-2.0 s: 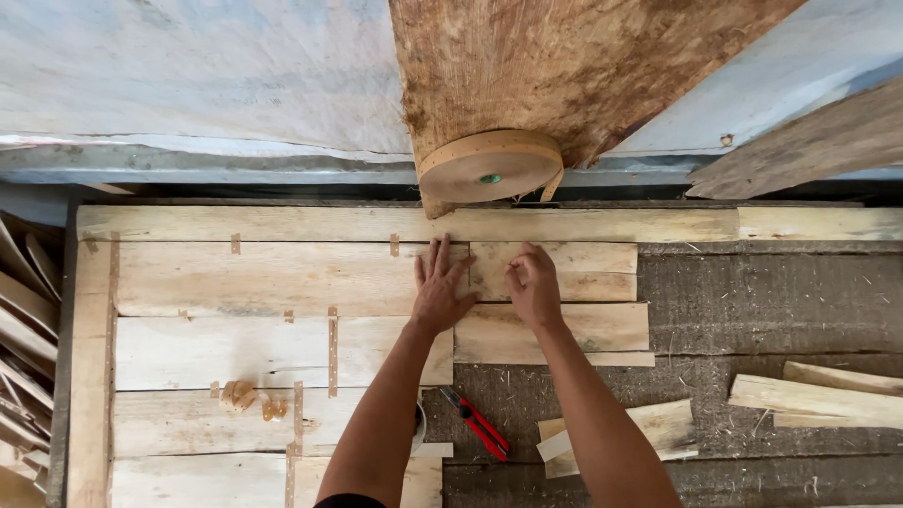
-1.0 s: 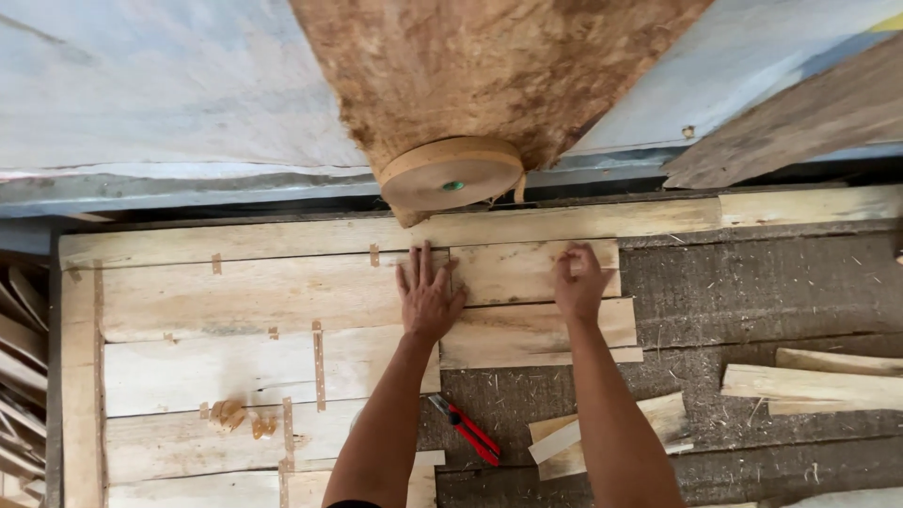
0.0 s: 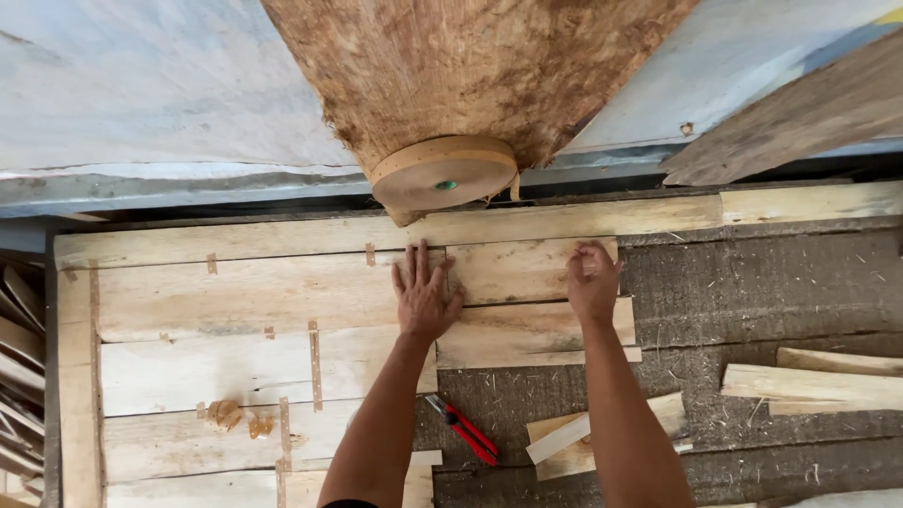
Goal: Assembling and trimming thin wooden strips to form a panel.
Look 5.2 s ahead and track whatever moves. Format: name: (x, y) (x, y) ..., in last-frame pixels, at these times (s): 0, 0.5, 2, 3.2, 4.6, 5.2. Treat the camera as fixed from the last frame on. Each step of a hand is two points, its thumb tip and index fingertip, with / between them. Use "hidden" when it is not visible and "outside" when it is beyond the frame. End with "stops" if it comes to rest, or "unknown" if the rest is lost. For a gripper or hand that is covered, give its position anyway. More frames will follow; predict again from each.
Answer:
short strip of brown paper tape: (584, 264) (469, 264) (449, 268) (452, 261) stops
right hand: (573, 252)/(573, 252) (466, 261)/(470, 261) (450, 242)/(460, 247) (450, 242)/(467, 249) (442, 242)/(470, 249) (440, 241)/(471, 249)

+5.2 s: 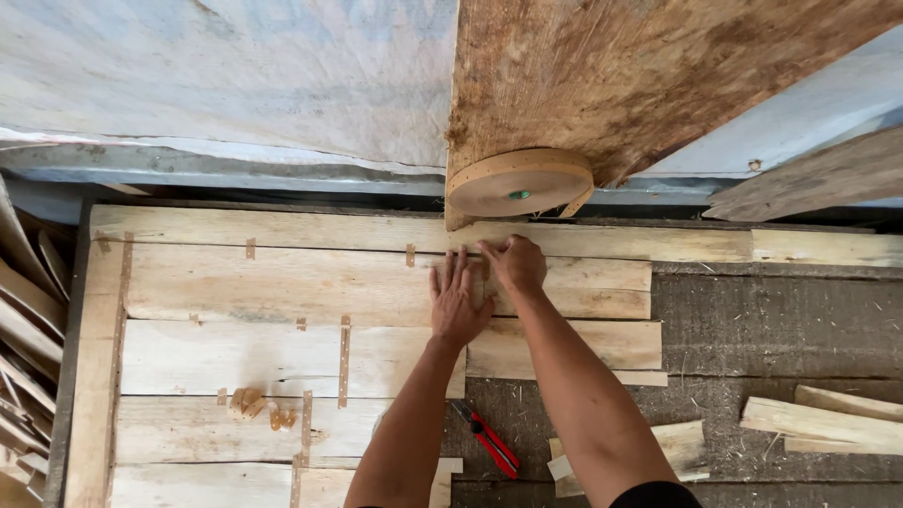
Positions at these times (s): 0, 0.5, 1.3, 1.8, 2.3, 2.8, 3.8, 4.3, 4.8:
right hand: (476, 245)/(503, 256) (476, 246)/(501, 256) (489, 236)/(507, 255) (481, 247)/(505, 257) (481, 245)/(503, 256) (476, 252)/(503, 256) (475, 264)/(504, 257) (480, 271)/(504, 255) (483, 268)/(501, 256)

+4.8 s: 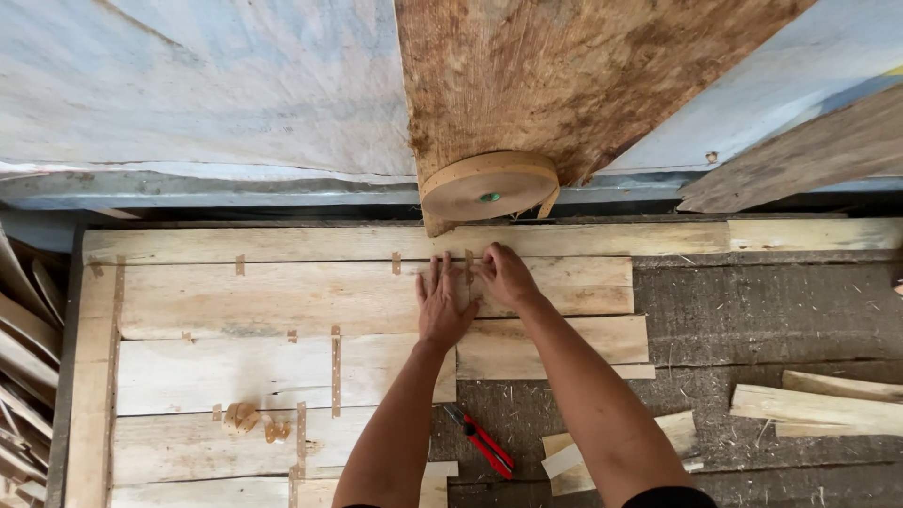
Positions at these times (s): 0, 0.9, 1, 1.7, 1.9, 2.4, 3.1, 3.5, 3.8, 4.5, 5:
right hand: (471, 273)/(488, 259) (467, 282)/(488, 259) (469, 274)/(487, 259) (466, 253)/(483, 256) (468, 254)/(486, 256) (465, 254)/(484, 260) (461, 253)/(492, 257) (460, 265)/(490, 264) (467, 272)/(490, 262) (469, 282)/(487, 261) (467, 267)/(486, 257)

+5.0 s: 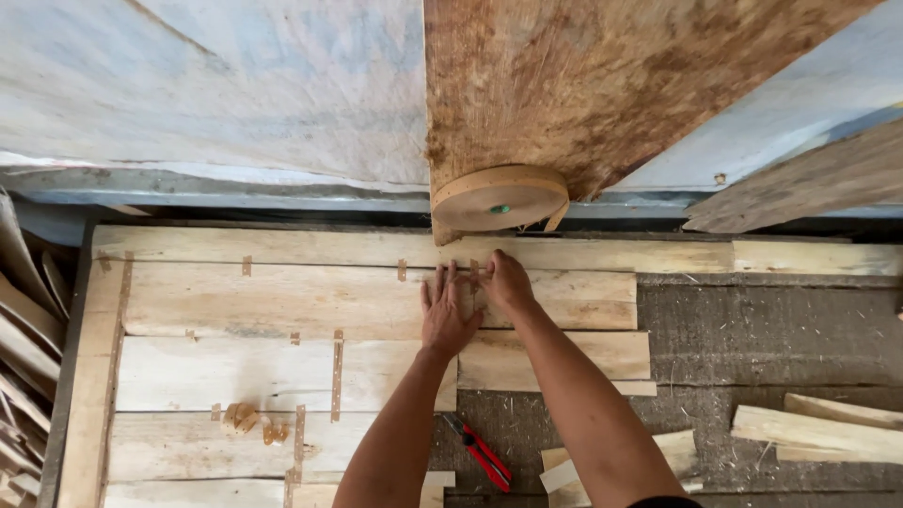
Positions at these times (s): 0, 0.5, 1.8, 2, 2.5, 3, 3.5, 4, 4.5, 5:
right hand: (471, 276)/(490, 267) (471, 273)/(493, 269) (476, 253)/(496, 266) (485, 253)/(494, 262) (484, 288)/(481, 257) (480, 291)/(479, 256) (480, 288)/(477, 258) (490, 291)/(484, 252) stops

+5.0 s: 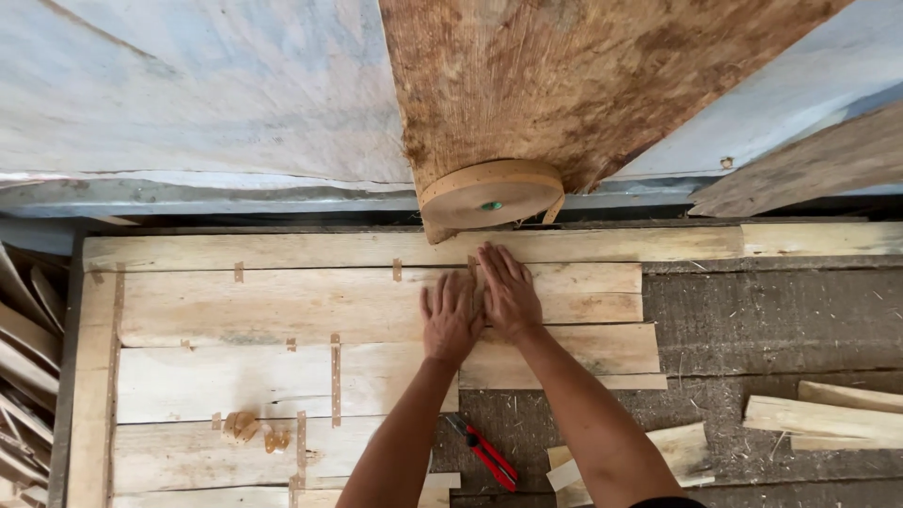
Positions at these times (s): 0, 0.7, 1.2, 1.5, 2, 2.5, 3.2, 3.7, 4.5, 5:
right hand: (489, 288)/(482, 247) (488, 288)/(479, 250) (488, 289)/(480, 249) (488, 286)/(480, 248) (484, 284)/(482, 269) (482, 286)/(480, 280) (482, 289)/(476, 277) (476, 281)/(475, 268) (481, 280)/(477, 269) (476, 285)/(478, 281)

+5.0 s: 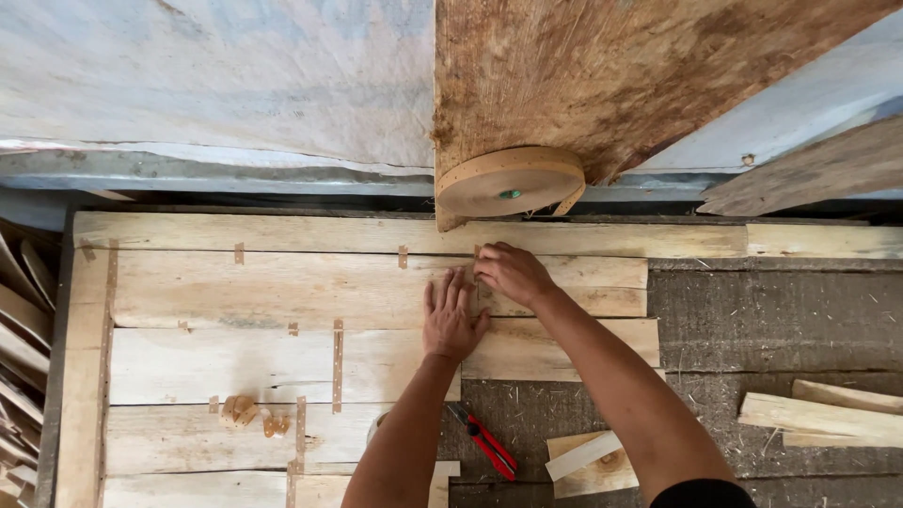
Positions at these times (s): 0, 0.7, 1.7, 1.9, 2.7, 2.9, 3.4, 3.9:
right hand: (479, 279)/(481, 275) (485, 281)/(479, 273) (481, 283)/(483, 272) (480, 282)/(482, 274) (483, 287)/(481, 273) (481, 286)/(480, 271) (484, 284)/(482, 272) (496, 295)/(485, 281)

